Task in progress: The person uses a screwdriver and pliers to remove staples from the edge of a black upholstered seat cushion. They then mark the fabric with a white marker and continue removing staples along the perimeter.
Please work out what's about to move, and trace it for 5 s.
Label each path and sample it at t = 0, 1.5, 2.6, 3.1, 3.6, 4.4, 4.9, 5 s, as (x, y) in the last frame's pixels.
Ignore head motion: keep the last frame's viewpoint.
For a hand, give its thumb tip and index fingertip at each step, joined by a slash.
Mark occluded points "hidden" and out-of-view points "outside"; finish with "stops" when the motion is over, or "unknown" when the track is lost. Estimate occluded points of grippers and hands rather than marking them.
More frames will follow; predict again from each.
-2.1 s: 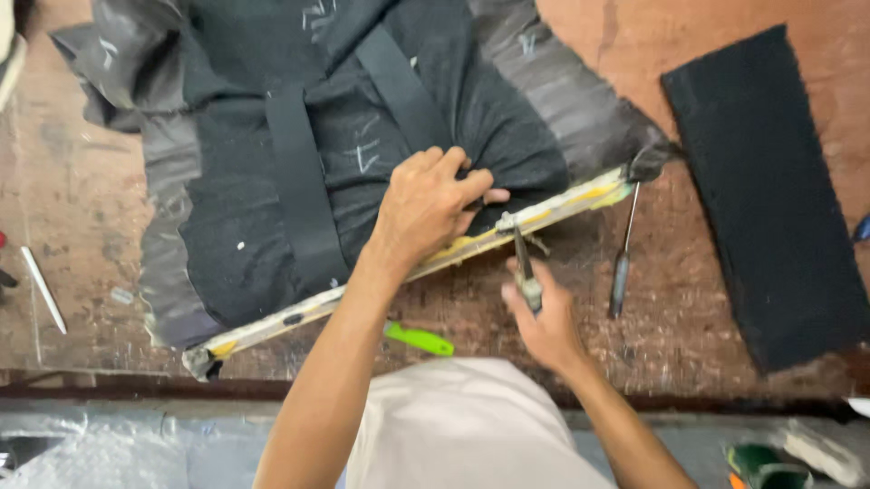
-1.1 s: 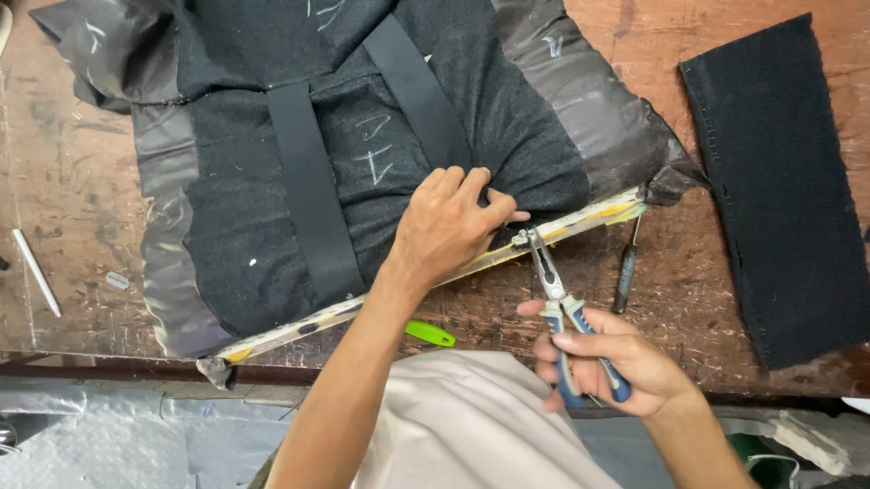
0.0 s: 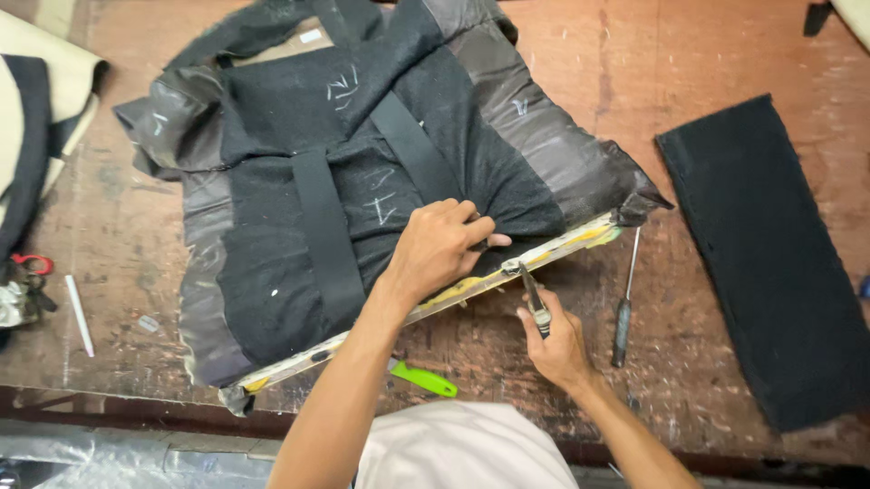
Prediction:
blue and grey long-nose pliers: (538, 310) (556, 378) (510, 357) (497, 338) (503, 341) (508, 337) stops
black upholstered seat cushion: (377, 197) (361, 186) (363, 188) (365, 187) (370, 187) (345, 168) (329, 170) (324, 170)
left hand: (496, 242)/(479, 236) (489, 226)/(457, 211) (482, 214)/(445, 194) (481, 209)/(446, 188) (486, 205)/(453, 183) (484, 207)/(448, 185) (485, 213)/(449, 165) (471, 217)/(432, 158)
right hand: (522, 310)/(530, 288) (549, 409)/(541, 380) (534, 387)/(526, 348) (519, 379)/(513, 323) (516, 383)/(516, 330) (510, 377)/(512, 326) stops

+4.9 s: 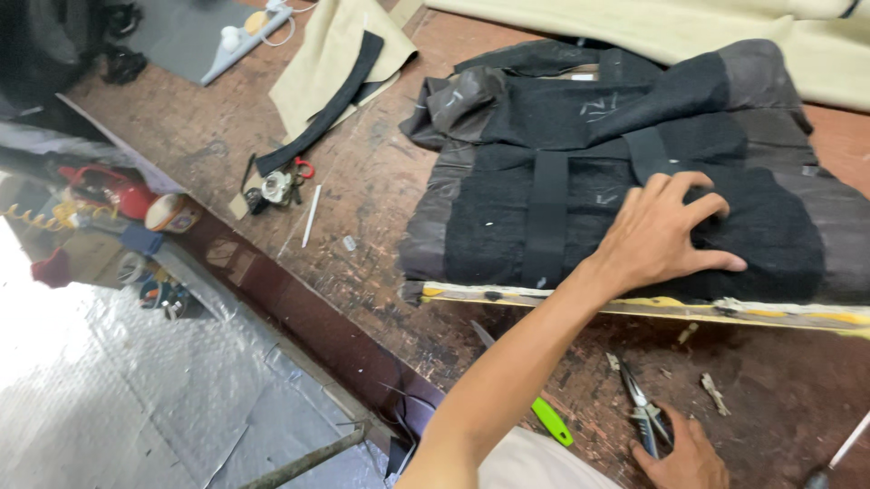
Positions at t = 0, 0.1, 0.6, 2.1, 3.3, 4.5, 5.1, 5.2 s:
blue and grey long-nose pliers: (643, 410) (642, 412) (644, 414) (658, 392) stops
long screwdriver with dark handle: (832, 465) (832, 465) (832, 465) (834, 448) outside (750, 378) (708, 341) (726, 364)
black upholstered seat cushion: (605, 179) (608, 176) (620, 184) (639, 164) (578, 153) (577, 134) stops
left hand: (737, 268)/(720, 214) (725, 265)/(716, 201) (647, 247)/(623, 212) (781, 234)/(757, 220) (765, 229)/(721, 223) (761, 178)/(715, 188) (761, 183)/(721, 187) (761, 184)/(723, 187)
right hand: (634, 444)/(661, 398) (635, 446)/(663, 402) (642, 445)/(667, 401) (808, 473)/(851, 476) (862, 425)/outside (735, 387)/(768, 374) (685, 348)/(708, 332) (703, 375)/(736, 357)

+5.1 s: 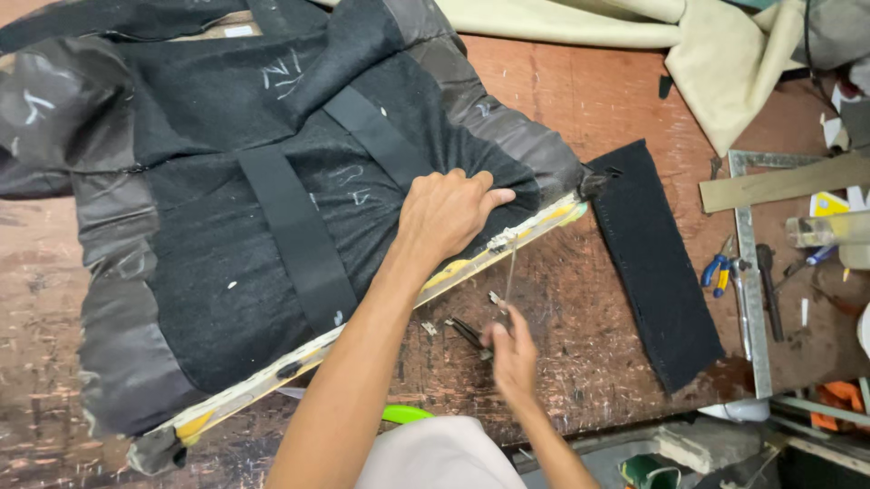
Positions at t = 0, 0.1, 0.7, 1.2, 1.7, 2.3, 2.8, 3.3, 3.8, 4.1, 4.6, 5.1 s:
long screwdriver with dark handle: (506, 307) (529, 324) (622, 317) (619, 310) (604, 295) (654, 324) (633, 331) (607, 339) (619, 339) (625, 333) (652, 286) (615, 333)
black upholstered seat cushion: (319, 190) (318, 184) (310, 179) (306, 175) (301, 179) (300, 182) (298, 181) (291, 182) (295, 187) (298, 185) stops
left hand: (511, 192)/(476, 196) (511, 193)/(477, 195) (514, 210)/(479, 209) (514, 219)/(477, 219) (512, 226)/(476, 228) (514, 224)/(477, 226) (508, 221)/(472, 222) (502, 221)/(466, 223) (500, 215)/(463, 215) (504, 217)/(469, 217) stops
right hand: (499, 327)/(504, 302) (525, 348)/(536, 320) (639, 360)/(637, 325) (647, 349)/(647, 315) (622, 322)/(627, 304) (674, 352)/(673, 326) (652, 361)/(660, 335) (625, 371)/(631, 335) (638, 380)/(652, 351) (643, 371)/(651, 337) (669, 306)/(670, 290) (626, 353)/(629, 325)

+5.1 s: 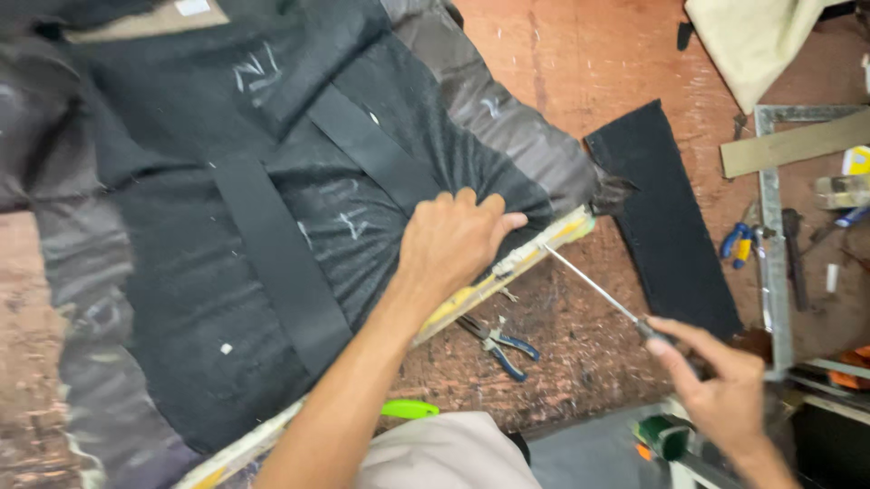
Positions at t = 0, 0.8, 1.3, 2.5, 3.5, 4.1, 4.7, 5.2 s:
long screwdriver with dark handle: (639, 323) (568, 319) (646, 373) (612, 328) (650, 361) (644, 352) (625, 363) hidden
black upholstered seat cushion: (299, 190) (303, 191) (311, 199) (304, 209) (306, 206) (302, 201) stops
left hand: (522, 218)/(485, 217) (520, 210)/(483, 209) (527, 213)/(490, 211) (531, 244)/(494, 246) (537, 241)/(498, 243) (535, 236)/(497, 239) (531, 233)/(495, 233) (542, 287)/(562, 264)
right hand: (651, 344)/(654, 315) (566, 312)/(551, 298) (662, 376)/(669, 338) (666, 355)/(676, 320) (705, 412)/(709, 363) (700, 392)/(710, 354) (664, 410)/(672, 381) (592, 306)/(643, 225)

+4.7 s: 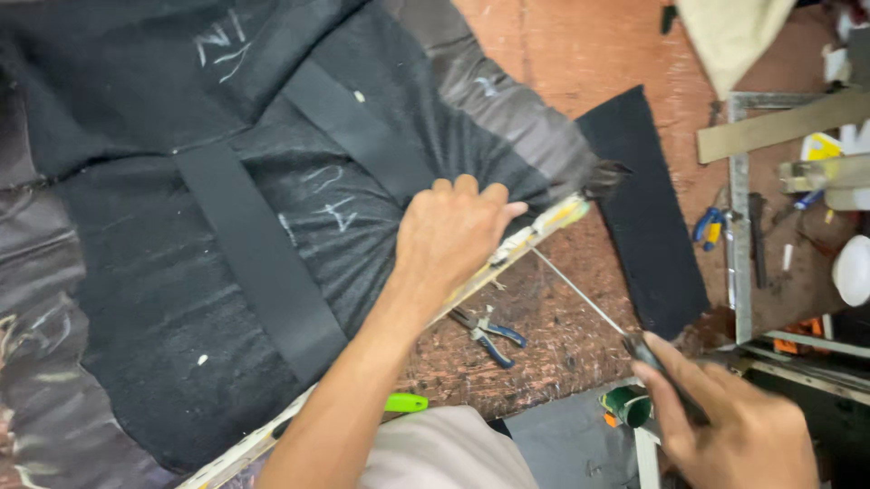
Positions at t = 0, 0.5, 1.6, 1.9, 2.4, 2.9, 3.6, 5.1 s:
blue and grey long-nose pliers: (481, 329) (481, 329) (481, 329) (481, 329) (481, 329) (484, 338) (573, 325) (499, 312)
long screwdriver with dark handle: (627, 337) hidden outside (598, 407) (574, 333) (565, 281) stops
black upholstered seat cushion: (275, 177) (276, 173) (276, 175) (275, 172) (275, 175) (275, 178) (279, 181) (256, 164)
left hand: (522, 210)/(485, 210) (536, 264)/(558, 240) (478, 140)/(487, 126) (465, 138)/(473, 129) (508, 162)/(487, 125) (516, 164)/(494, 126) (537, 182)/(511, 171) (502, 155)/(480, 148)
right hand: (649, 381)/(658, 353) (600, 280)/(655, 194) (581, 354)/(595, 325) (535, 345)/(549, 326) (549, 321)/(563, 297) (481, 354)/(490, 319) (564, 347)/(569, 329) (493, 321)/(474, 302)

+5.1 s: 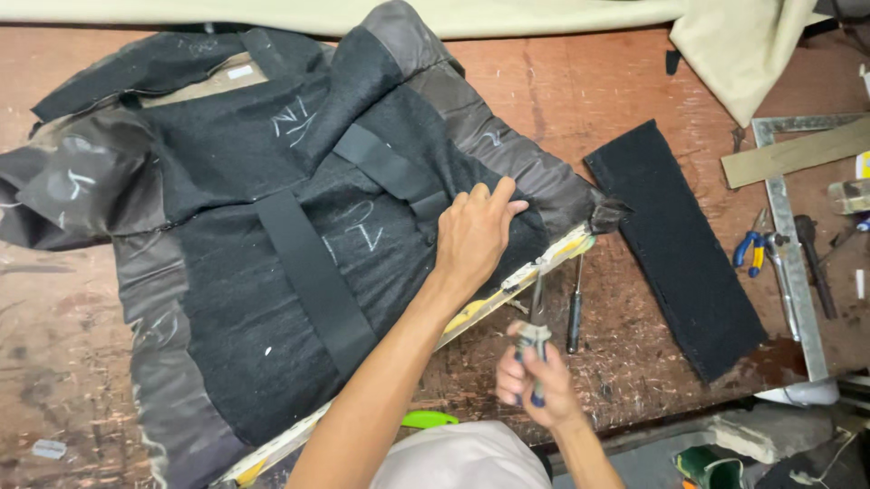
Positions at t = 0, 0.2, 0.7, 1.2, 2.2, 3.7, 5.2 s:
blue and grey long-nose pliers: (533, 337) (535, 335) (541, 307) (550, 358) (553, 389) (560, 367) (561, 302)
black upholstered seat cushion: (333, 220) (334, 219) (329, 213) (332, 208) (321, 197) stops
pale stapled fabric scrap: (519, 278) (519, 278) (520, 262) (519, 316) (474, 351) stops
left hand: (524, 201)/(505, 197) (526, 203)/(507, 201) (519, 191)/(499, 185) (518, 182)/(492, 177) (516, 171)/(491, 159) (521, 181)/(496, 171) (523, 187)/(504, 190)
right hand: (530, 348)/(513, 332) (524, 349)/(512, 331) (521, 301)/(528, 303) (530, 355)/(540, 339) (543, 412)/(542, 399) (541, 386)/(532, 361) (547, 320)/(547, 330)

